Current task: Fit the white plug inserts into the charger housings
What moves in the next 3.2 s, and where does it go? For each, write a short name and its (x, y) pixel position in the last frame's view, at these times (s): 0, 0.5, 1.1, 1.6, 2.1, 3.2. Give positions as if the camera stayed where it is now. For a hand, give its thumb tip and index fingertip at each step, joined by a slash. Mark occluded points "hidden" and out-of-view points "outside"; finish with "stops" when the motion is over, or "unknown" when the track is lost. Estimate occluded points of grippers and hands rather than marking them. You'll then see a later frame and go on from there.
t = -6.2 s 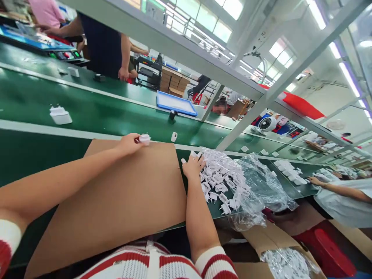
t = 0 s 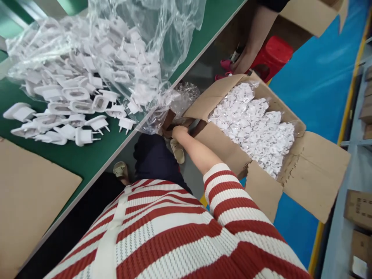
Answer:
right hand: (173, 138)/(175, 134) (171, 142)/(173, 139) (139, 153)/(145, 142) (138, 152)/(143, 142) (135, 156)/(140, 146) (133, 163)/(135, 156)

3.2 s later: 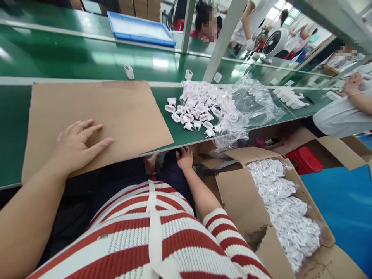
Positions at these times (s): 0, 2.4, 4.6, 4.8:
white charger housing: (189, 75) (189, 75) (159, 80) (137, 89)
white charger housing: (218, 78) (218, 78) (164, 58) (141, 67)
left hand: (109, 141)/(101, 128) (75, 106)/(66, 96) (167, 79)/(163, 77) (144, 90)/(144, 88)

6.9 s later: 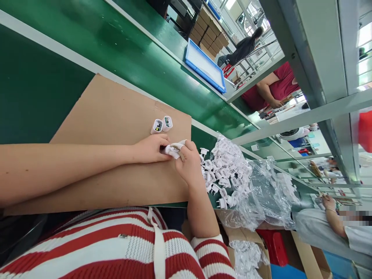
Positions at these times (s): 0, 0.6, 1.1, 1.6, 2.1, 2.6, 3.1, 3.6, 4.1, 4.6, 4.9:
white charger housing: (169, 150) (172, 154) (174, 126) (140, 67) outside stops
white plug insert: (174, 150) (178, 155) (187, 129) (144, 60) outside stops
white charger housing: (157, 126) (157, 126) (157, 126) (157, 126) (157, 128) (156, 146) (159, 150) (161, 148) (158, 148) (160, 147) (161, 145)
white plug insert: hidden hidden hidden (192, 143) (180, 147) (172, 149) (173, 150) (170, 149) (164, 149) (165, 147) (166, 146)
left hand: (172, 157)/(171, 154) (173, 157)/(170, 154) (164, 128)/(164, 118) (148, 81)/(140, 69) (154, 142)/(163, 118) (161, 157)/(160, 148) (157, 162)/(166, 139) (162, 157)/(162, 147) (162, 156)/(155, 152) (163, 155)/(155, 151) (165, 156)/(159, 148)
right hand: (179, 153)/(172, 151) (176, 153)/(175, 156) (203, 153)/(204, 144) (194, 145)/(193, 137) (180, 147)/(181, 139) (172, 149)/(170, 144) (169, 149)/(168, 143) (170, 150)/(169, 142) (170, 152)/(161, 143) (169, 152)/(161, 150) (167, 150)/(164, 147)

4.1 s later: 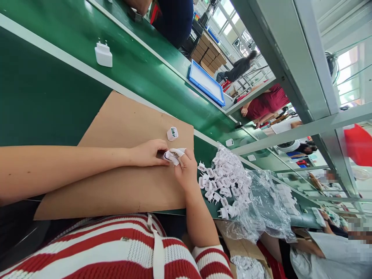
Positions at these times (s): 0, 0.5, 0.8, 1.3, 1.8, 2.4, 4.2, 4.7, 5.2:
white charger housing: (167, 156) (170, 156) (172, 155) (174, 151) (170, 158) (172, 149) hidden hidden (142, 76)
white plug insert: (173, 157) (173, 155) (174, 154) (180, 152) (176, 161) (175, 147) hidden hidden (143, 68)
white charger housing: (229, 143) (229, 143) (229, 143) (229, 143) (229, 143) (229, 143) (229, 143) (223, 118) (190, 163)
white plug insert: hidden hidden hidden hidden hidden hidden (181, 156) (185, 151) (201, 152)
left hand: (171, 163)/(164, 159) (172, 162)/(164, 158) (174, 163)/(168, 156) (177, 155)/(176, 150) (170, 162)/(168, 162) (176, 145)/(179, 143) (201, 114)/(197, 99) (210, 118)/(207, 113) (180, 167)/(188, 155)
right hand: (178, 159)/(170, 151) (176, 159)/(170, 158) (174, 158)/(172, 155) (179, 157)/(182, 148) (170, 163)/(175, 158) (170, 159)/(186, 142) (177, 161)/(180, 150) (183, 155)/(187, 145) (202, 151)/(200, 147)

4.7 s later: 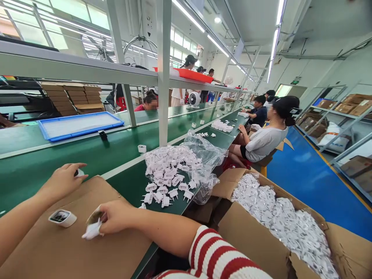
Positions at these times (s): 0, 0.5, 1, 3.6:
white charger housing: (78, 172) (63, 264) (44, 275) outside
white plug insert: (92, 229) (103, 213) (98, 233) hidden
left hand: (91, 171)/(87, 169) (97, 253)/(103, 226) (95, 250)/(96, 239) unknown
right hand: (94, 235)/(89, 222) (97, 215)/(102, 206) (86, 239)/(91, 223) (107, 201)/(110, 195)

